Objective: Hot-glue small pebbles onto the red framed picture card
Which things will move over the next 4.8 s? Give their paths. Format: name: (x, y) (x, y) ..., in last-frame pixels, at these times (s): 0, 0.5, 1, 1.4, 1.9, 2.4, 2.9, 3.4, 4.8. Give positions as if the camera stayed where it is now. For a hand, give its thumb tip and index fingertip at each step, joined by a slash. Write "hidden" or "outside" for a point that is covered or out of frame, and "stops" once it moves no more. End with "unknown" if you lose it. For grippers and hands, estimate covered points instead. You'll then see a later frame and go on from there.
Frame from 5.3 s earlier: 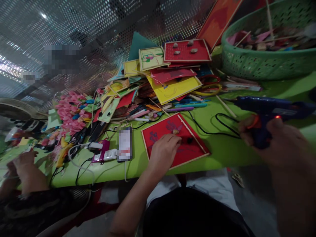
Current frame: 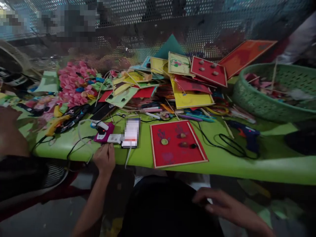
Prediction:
pale gray-green pebble: hidden hidden hidden hidden hidden hidden (168, 123) (174, 134) (171, 138)
left hand: (111, 146)/(112, 152) (111, 146)/(111, 154) (111, 147)/(110, 155) (106, 147)/(113, 152) (149, 120)/(152, 118) (149, 117)/(152, 118) (168, 123)/(168, 123) (174, 135)/(172, 134) (172, 140)/(171, 139)
right hand: (204, 206)/(196, 201) (235, 164)/(240, 174) unknown

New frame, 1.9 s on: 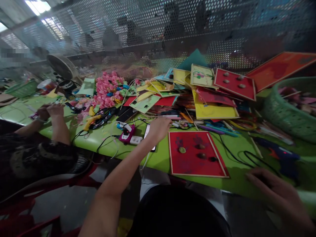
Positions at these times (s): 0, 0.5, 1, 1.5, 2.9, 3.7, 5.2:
pale gray-green pebble: hidden hidden (190, 132) (195, 143) (191, 146) stops
left hand: (169, 126)/(172, 124) (169, 123)/(170, 124) (191, 132)/(189, 132) (196, 144)/(192, 143) (192, 148)/(191, 148) stops
right hand: (247, 176)/(247, 178) (247, 177)/(248, 177) (242, 165)/(242, 166) (198, 146)/(197, 141) (192, 146)/(197, 155) stops

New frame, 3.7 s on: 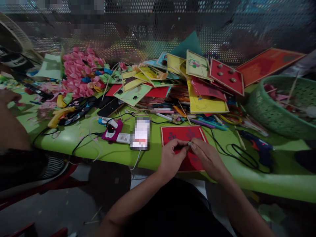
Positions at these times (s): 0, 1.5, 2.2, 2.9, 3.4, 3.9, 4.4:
left hand: (190, 146)/(189, 146) (189, 147)/(188, 146) (188, 148)/(188, 147) (187, 149)/(188, 148) (188, 149)/(189, 149) (190, 147)/(188, 149) (190, 148)/(186, 152)
right hand: (190, 144)/(194, 154) (190, 146)/(193, 155) (190, 148)/(195, 157) (189, 148)/(193, 156) (190, 149)/(193, 156) stops

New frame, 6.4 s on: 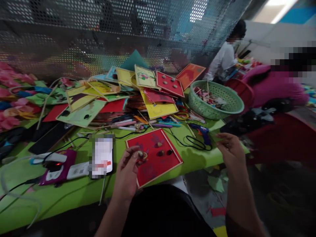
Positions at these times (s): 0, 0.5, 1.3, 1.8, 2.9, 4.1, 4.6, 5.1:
blue hot glue gun: (203, 132) (204, 132) (199, 140) (186, 153) (177, 155) stops
left hand: (139, 153)/(138, 149) (136, 153)/(136, 149) (145, 155)/(143, 148) (145, 157)/(145, 153) stops
right hand: (214, 142)/(218, 135) (204, 136)/(210, 132) (194, 151)/(192, 147) (187, 159)/(187, 163) (177, 161)/(175, 159) stops

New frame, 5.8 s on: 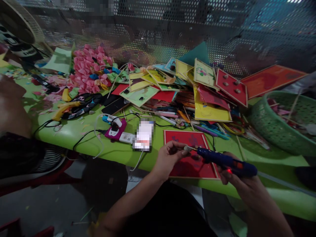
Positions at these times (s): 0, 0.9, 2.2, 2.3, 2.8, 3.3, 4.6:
blue hot glue gun: (227, 163) hidden (273, 167) (273, 167) (271, 167) (271, 167) (274, 168)
pale gray-green pebble: (187, 149) (176, 147) hidden hidden hidden hidden hidden
left hand: (190, 151)/(184, 148) (178, 149)/(175, 145) (200, 166)/(201, 163) (199, 166)/(201, 163) (200, 168)/(204, 163) (195, 173)/(203, 166) (218, 160)/(216, 160)

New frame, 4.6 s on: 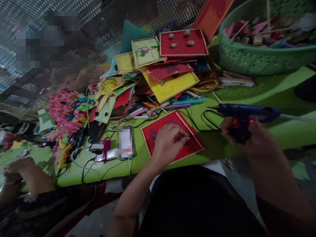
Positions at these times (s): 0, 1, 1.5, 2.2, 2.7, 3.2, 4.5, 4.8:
blue hot glue gun: (244, 117) (305, 112) (235, 103) (217, 113) stops
small dark pebble: hidden hidden hidden hidden hidden (146, 118) (147, 125) (147, 125)
left hand: (187, 137)/(185, 139) (121, 163)/(130, 168) (143, 159)/(150, 164) (134, 142)/(145, 144) (126, 128)/(136, 126) (136, 125)/(139, 122) (147, 128)/(148, 127) (147, 129)/(147, 128)
right hand: (252, 122)/(227, 125) outside/(284, 120) (235, 100)/(232, 117) (212, 102)/(216, 99) (152, 119)/(150, 117) (147, 120)/(149, 119) (147, 125)/(149, 124) (147, 125)/(150, 124)

